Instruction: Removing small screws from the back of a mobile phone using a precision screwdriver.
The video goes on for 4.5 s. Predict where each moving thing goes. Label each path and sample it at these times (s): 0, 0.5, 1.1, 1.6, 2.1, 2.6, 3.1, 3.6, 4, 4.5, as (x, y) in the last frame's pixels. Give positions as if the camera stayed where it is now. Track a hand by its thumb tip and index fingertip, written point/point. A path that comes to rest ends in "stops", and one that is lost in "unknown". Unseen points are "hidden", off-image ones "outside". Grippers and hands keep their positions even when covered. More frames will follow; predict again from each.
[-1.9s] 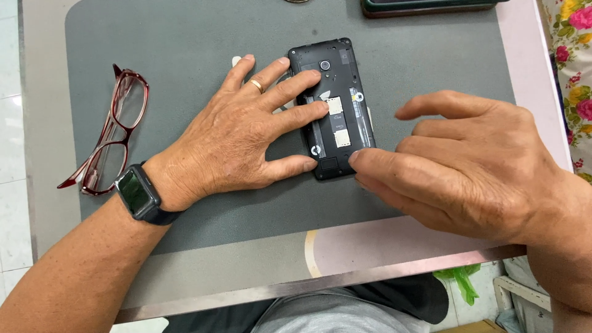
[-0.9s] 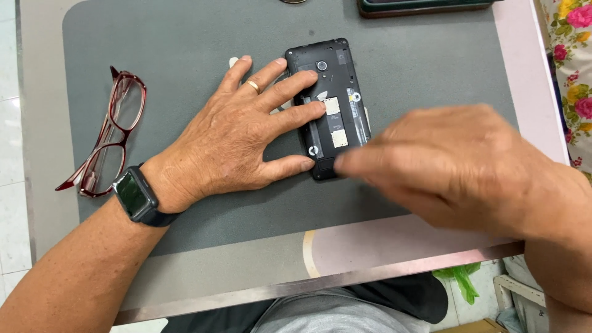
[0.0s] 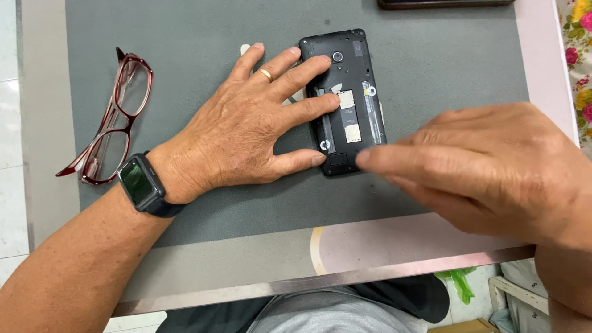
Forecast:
right hand: (392, 162)/(368, 158) (391, 186)/(353, 189) (368, 183)/(345, 166) (397, 171)/(362, 162) (394, 172)/(358, 160) (369, 162)/(366, 148) (388, 161)/(434, 171) (401, 161)/(369, 153) (377, 170)/(368, 155) (380, 172)/(349, 171)

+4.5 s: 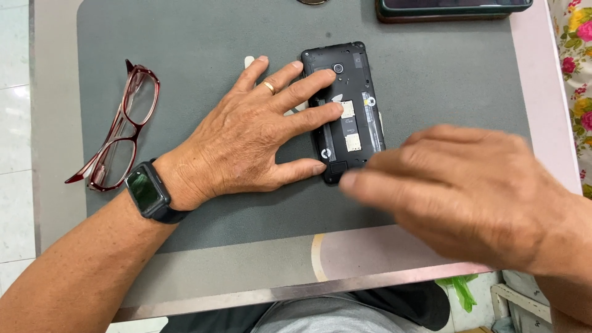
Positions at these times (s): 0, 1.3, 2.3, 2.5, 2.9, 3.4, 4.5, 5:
brass precision screwdriver: hidden hidden hidden hidden hidden hidden (436, 224) (442, 195)
left hand: (322, 169)/(339, 108) (320, 169)/(335, 113) (310, 157)/(344, 123) (313, 158)/(346, 122) (317, 164)/(346, 117) (321, 166)/(341, 120) stops
right hand: (380, 180)/(349, 178) (379, 183)/(355, 196) (382, 181)/(368, 158) (399, 173)/(369, 159) (402, 156)/(368, 164) (408, 173)/(368, 181) (371, 199)/(359, 191) (410, 163)/(374, 161)

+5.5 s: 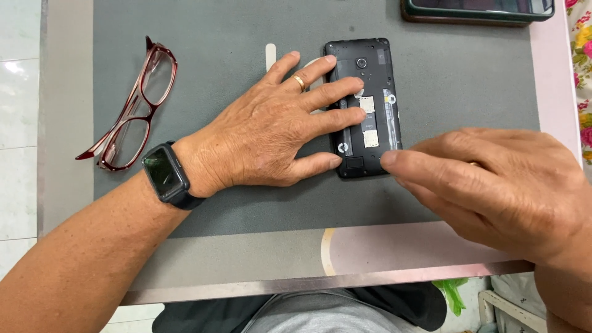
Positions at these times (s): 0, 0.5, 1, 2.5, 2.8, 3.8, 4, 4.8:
brass precision screwdriver: (472, 166) hidden hidden (425, 178) (465, 178) (413, 173) (403, 172) (413, 171)
right hand: (411, 166)/(395, 154) (392, 177)/(383, 159) (399, 162)/(402, 146) (420, 184)/(382, 185) (416, 180)/(389, 183) (408, 169)/(406, 168) (412, 154)/(406, 159) (440, 157)/(402, 139)

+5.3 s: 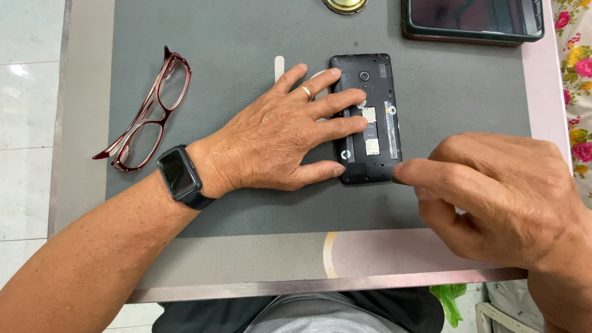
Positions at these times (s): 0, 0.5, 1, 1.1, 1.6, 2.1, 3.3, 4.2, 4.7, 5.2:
right hand: (448, 171)/(404, 172) (419, 185)/(400, 186) (418, 177)/(385, 172) (423, 191)/(382, 195) (424, 199)/(383, 199) (418, 188)/(386, 179) (414, 177)/(398, 180) (401, 180)/(408, 175) (431, 158)/(426, 186) (411, 170)/(404, 160)

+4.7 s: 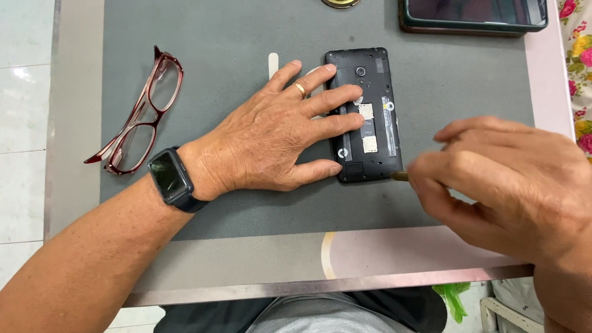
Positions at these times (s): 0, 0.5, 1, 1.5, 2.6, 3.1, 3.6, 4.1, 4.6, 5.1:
brass precision screwdriver: (404, 177) (401, 176) hidden hidden (412, 176) (398, 174) (434, 173) (475, 172) (435, 174) (400, 176)
right hand: (430, 155)/(425, 184) (409, 168)/(401, 157) (424, 175)/(392, 181) (424, 171)/(398, 172) (432, 172)/(429, 186) (410, 170)/(409, 163) (404, 169)/(400, 159) (427, 176)/(395, 174) (401, 167)/(407, 159) (405, 176)/(397, 154)

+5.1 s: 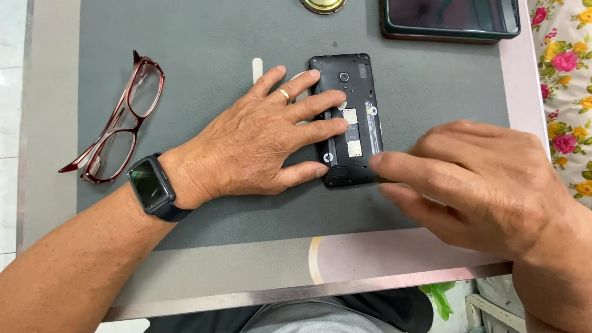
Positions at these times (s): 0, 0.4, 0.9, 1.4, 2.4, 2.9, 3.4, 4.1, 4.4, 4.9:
brass precision screwdriver: (384, 180) (409, 181) (447, 183) hidden hidden (443, 189) (419, 186) (390, 182) (379, 180) (403, 173)
right hand: (389, 180)/(380, 159) (384, 180)/(381, 161) (400, 191)/(371, 185) (385, 178)/(390, 164) (400, 169)/(380, 165) (404, 193)/(367, 200) (375, 181)/(375, 159) (404, 165)/(377, 168) (387, 170)/(385, 162) (412, 152)/(404, 151)

